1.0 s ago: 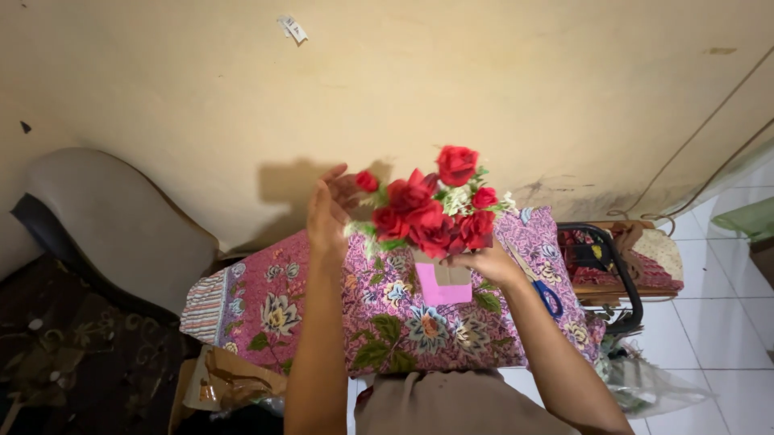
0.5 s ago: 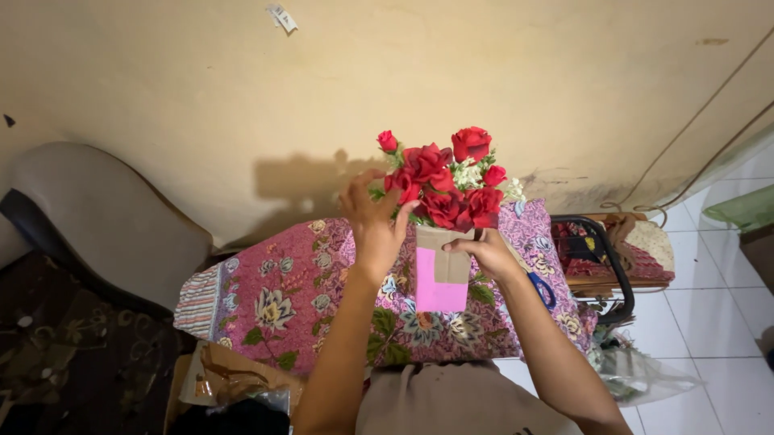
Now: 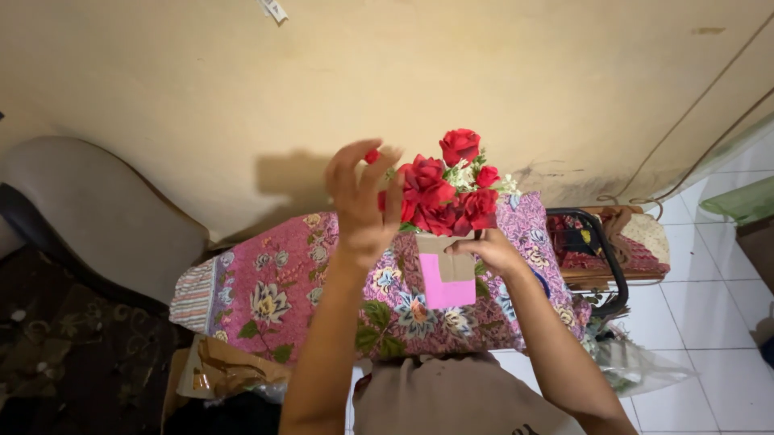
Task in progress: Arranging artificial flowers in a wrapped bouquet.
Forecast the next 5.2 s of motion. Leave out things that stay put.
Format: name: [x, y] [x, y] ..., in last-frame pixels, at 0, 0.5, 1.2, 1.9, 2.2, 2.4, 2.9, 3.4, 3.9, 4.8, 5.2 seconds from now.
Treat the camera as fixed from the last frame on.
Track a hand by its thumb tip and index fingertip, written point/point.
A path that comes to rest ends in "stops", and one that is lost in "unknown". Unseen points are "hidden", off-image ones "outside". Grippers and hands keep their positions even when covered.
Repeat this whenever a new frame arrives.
red rose bouquet in pink and brown cardboard wrap: [444, 225] [459, 211] [451, 209] [441, 211] [430, 220] [416, 222] [368, 255] [394, 267] [410, 262] [430, 258] [430, 258]
blue-handled scissors: [537, 279] [537, 279] [537, 279] [537, 279] [537, 279] [537, 279] [537, 279] [537, 279] [521, 265] [520, 243] [525, 241]
left hand: [411, 170]/[402, 157] [439, 212]/[382, 179] [431, 216]/[396, 192] [413, 225]/[394, 210] [409, 228]/[362, 212] [384, 246]/[351, 215] [375, 301]/[361, 273] [398, 302]/[387, 286] [419, 298]/[405, 290] [405, 306]/[383, 290] [428, 310]/[412, 280]
right hand: [454, 257]/[456, 227] [465, 245]/[466, 216] [459, 237]/[460, 217] [449, 237]/[451, 220] [439, 247]/[440, 231] [429, 256]/[433, 233] [385, 285]/[405, 251] [440, 304]/[455, 291] [509, 296]/[523, 279] [513, 256]/[536, 243] [524, 322]/[551, 313]

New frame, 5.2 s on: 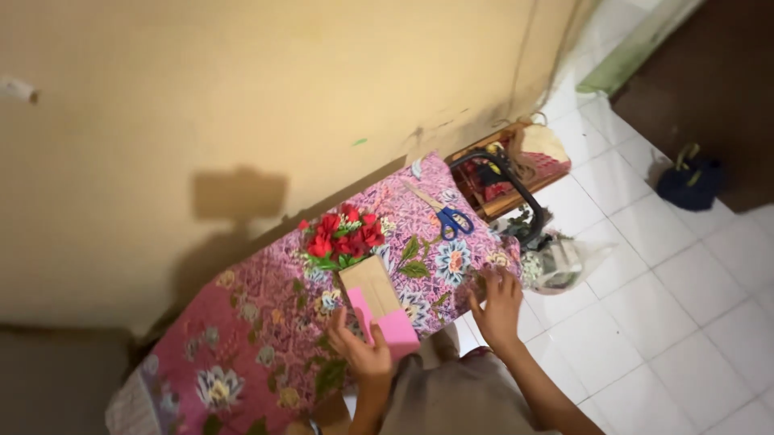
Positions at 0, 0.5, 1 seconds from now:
left hand: [374, 327]/[345, 308] [480, 343]/[475, 314] [713, 424]/[743, 401]
right hand: [466, 290]/[486, 270] [563, 377]/[594, 370] outside

